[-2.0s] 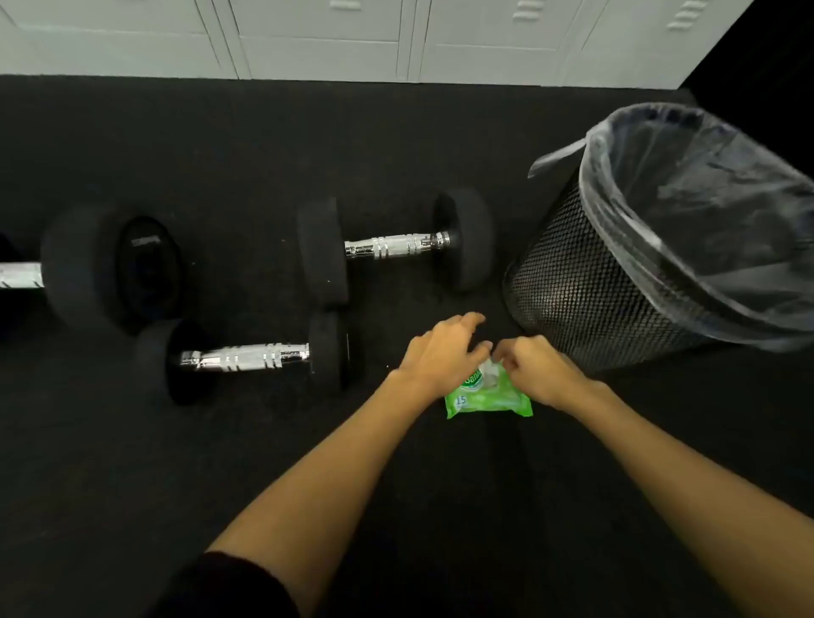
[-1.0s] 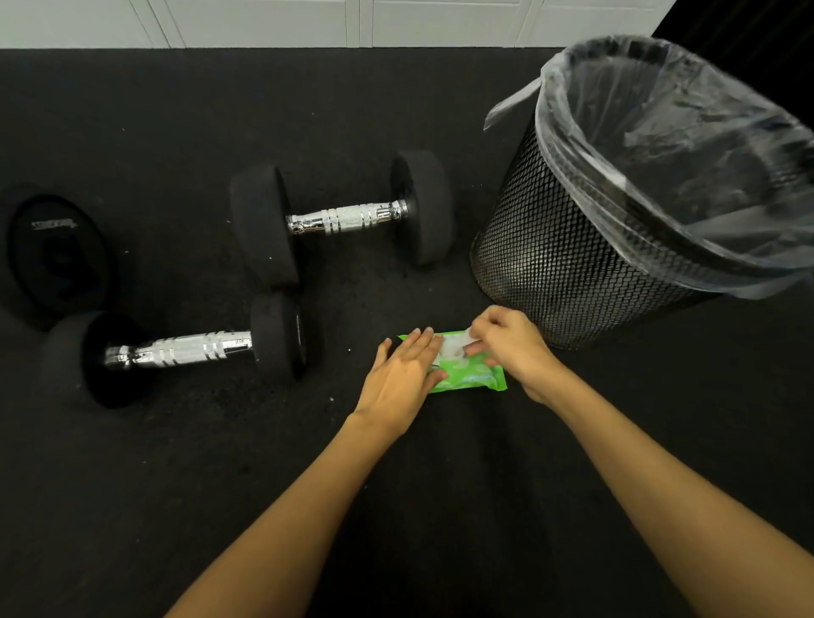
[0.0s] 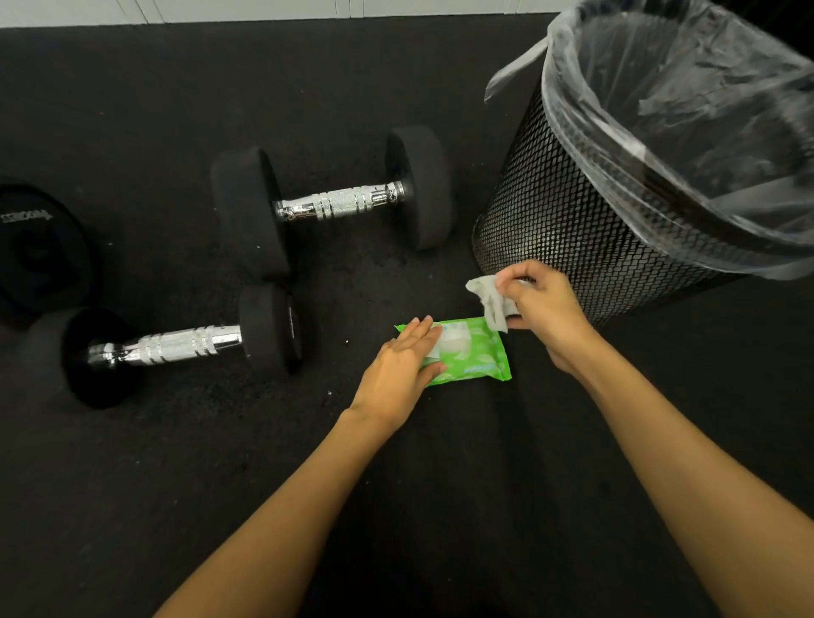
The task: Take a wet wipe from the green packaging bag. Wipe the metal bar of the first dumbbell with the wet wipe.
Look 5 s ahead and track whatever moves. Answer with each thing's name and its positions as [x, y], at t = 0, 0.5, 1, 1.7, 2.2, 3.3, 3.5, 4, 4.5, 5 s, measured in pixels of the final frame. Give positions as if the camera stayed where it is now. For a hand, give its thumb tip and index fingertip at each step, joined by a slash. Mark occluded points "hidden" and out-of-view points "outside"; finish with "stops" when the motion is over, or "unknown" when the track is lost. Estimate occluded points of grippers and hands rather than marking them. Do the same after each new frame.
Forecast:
white wet wipe: [492, 299] [425, 179] outside outside [276, 115] [331, 184] [331, 194] [337, 204] [340, 221] [343, 238]
left hand: [443, 361]/[440, 317] [364, 121]/[380, 162] outside outside [248, 91]/[268, 103] [258, 143]/[220, 132] [259, 146]/[223, 133] [254, 139]/[227, 127] stops
right hand: [498, 278]/[493, 281] [430, 167]/[417, 143] outside outside [301, 50]/[266, 37] [339, 176]/[323, 172] [339, 173]/[324, 184] [325, 183]/[323, 196] [340, 177]/[322, 186] [327, 189]/[320, 178]

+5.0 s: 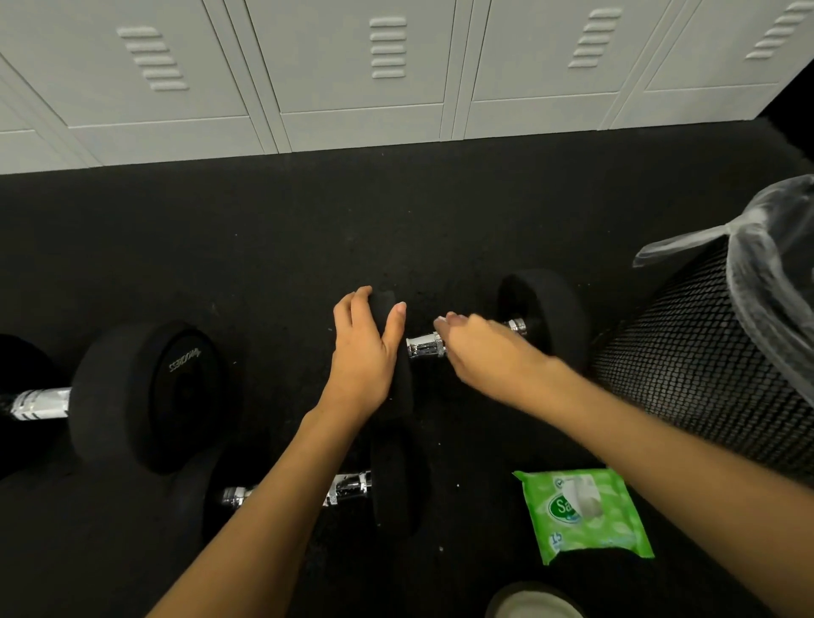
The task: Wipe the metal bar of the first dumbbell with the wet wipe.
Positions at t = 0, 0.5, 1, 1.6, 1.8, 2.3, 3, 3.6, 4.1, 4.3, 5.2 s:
white wet wipe: [464, 380] [465, 397] [451, 355] [460, 362] [473, 361] [462, 373] [489, 349] [428, 332] [423, 339] [440, 332] [417, 339]
left hand: [398, 301]/[369, 279] [398, 302]/[370, 280] [398, 303]/[370, 281] [399, 303]/[371, 281] [399, 306]/[370, 282] [400, 309]/[371, 286] [402, 311]/[363, 286] [403, 310]/[350, 293] stops
right hand: [454, 335]/[442, 318] [484, 383]/[469, 375] [461, 371]/[452, 345] [473, 374]/[455, 357] [490, 378]/[472, 366] [466, 366]/[458, 352] [500, 347]/[485, 314] [451, 330]/[414, 333] [421, 344]/[417, 353] [443, 327]/[430, 330] [431, 351]/[411, 335]

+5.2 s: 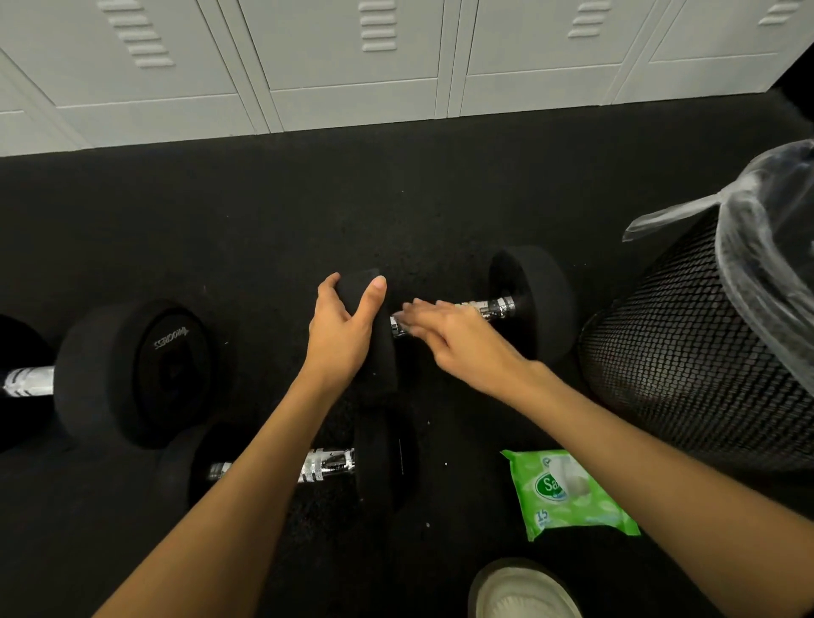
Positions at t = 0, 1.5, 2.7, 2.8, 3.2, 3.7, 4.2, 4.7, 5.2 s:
white wet wipe: [404, 317] [422, 330] [407, 346] [406, 341] [416, 392] [413, 325] [408, 331] [409, 336] [419, 349]
right hand: [418, 330]/[398, 314] [399, 303]/[399, 319] [417, 341]/[398, 312] [417, 352]/[402, 319] [419, 376]/[405, 344] [423, 337]/[407, 308] [409, 347]/[394, 319] [414, 349]/[397, 327] [411, 359]/[397, 335]

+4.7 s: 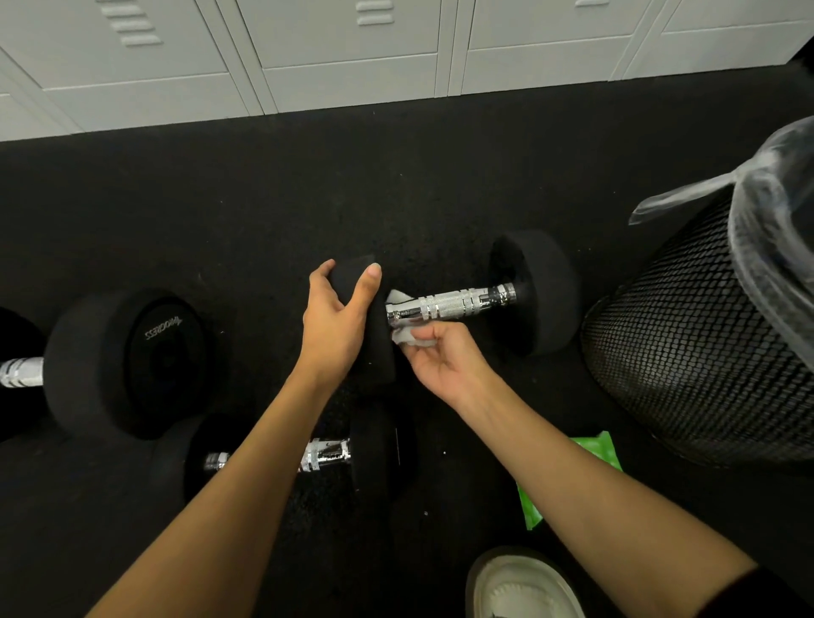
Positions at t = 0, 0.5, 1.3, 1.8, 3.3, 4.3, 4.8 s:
white wet wipe: [406, 325] [416, 338] [408, 327] [403, 321] [414, 325] [419, 354] [464, 306]
left hand: [375, 266]/[333, 257] [375, 266]/[331, 256] [377, 269]/[330, 257] [378, 269]/[330, 256] [377, 271]/[332, 257] [379, 277]/[328, 259] [452, 268]/[487, 288]
right hand: [411, 337]/[393, 315] [408, 348]/[393, 324] [402, 306]/[399, 308] [425, 326]/[388, 283] [410, 308]/[389, 314] [454, 392]/[417, 345] [464, 305]/[460, 288]

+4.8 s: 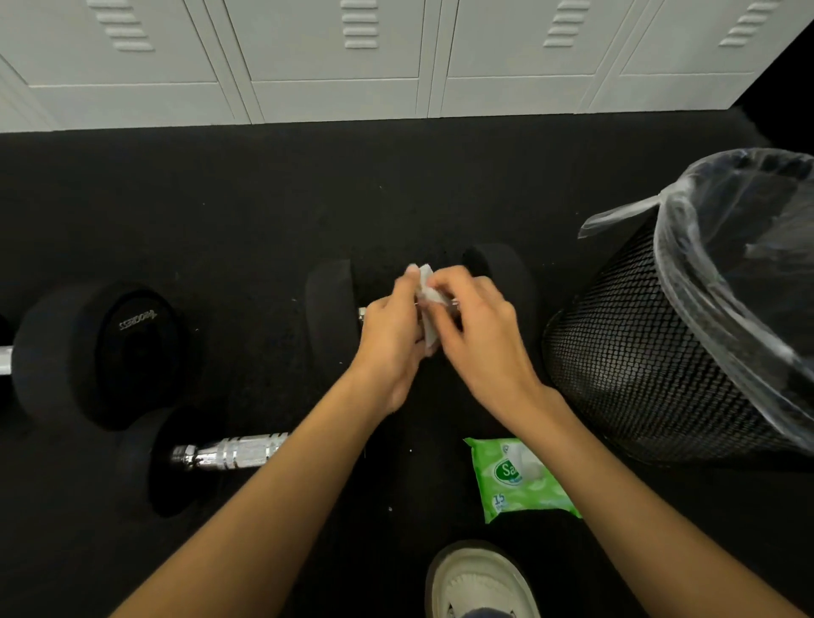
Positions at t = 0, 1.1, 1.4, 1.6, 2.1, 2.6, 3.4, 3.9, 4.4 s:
white wet wipe: [429, 306] [456, 294] [456, 301] [459, 298] [464, 296] [458, 324] [464, 307] [469, 295] [469, 296]
left hand: [418, 270]/[451, 290] [451, 291]/[462, 287] [448, 302]/[462, 285] [449, 301]/[464, 282] [452, 299]/[463, 283] [470, 272]/[460, 319] [451, 304]/[468, 280] [446, 322]/[476, 280] [453, 321]/[477, 278]
right hand: [428, 303]/[425, 288] [490, 249]/[486, 239] [489, 248]/[486, 238] [489, 249]/[486, 239] [490, 249]/[487, 239] [492, 251]/[488, 239] stops

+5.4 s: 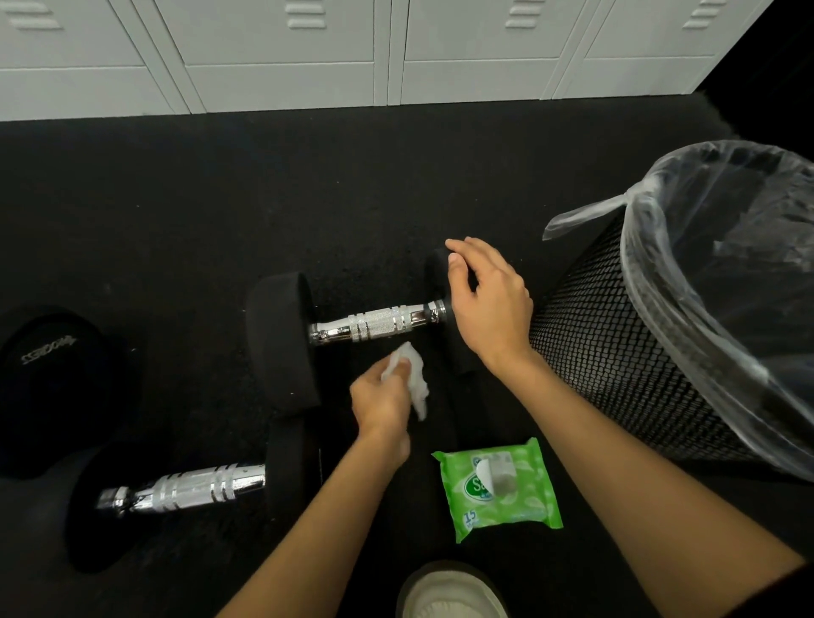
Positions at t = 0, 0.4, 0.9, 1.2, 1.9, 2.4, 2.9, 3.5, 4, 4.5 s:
white wet wipe: [410, 375] [420, 308] [421, 320] [430, 344] [431, 295] [441, 317] [430, 306] [430, 331] [426, 306] [427, 333]
left hand: [403, 363]/[396, 355] [443, 339]/[434, 307] [446, 352]/[431, 314] [444, 362]/[432, 330] [429, 343]/[432, 286] [431, 329]/[433, 292] [427, 296]/[419, 316] [407, 329]/[438, 291] [446, 315]/[418, 323] [440, 307]/[436, 308]

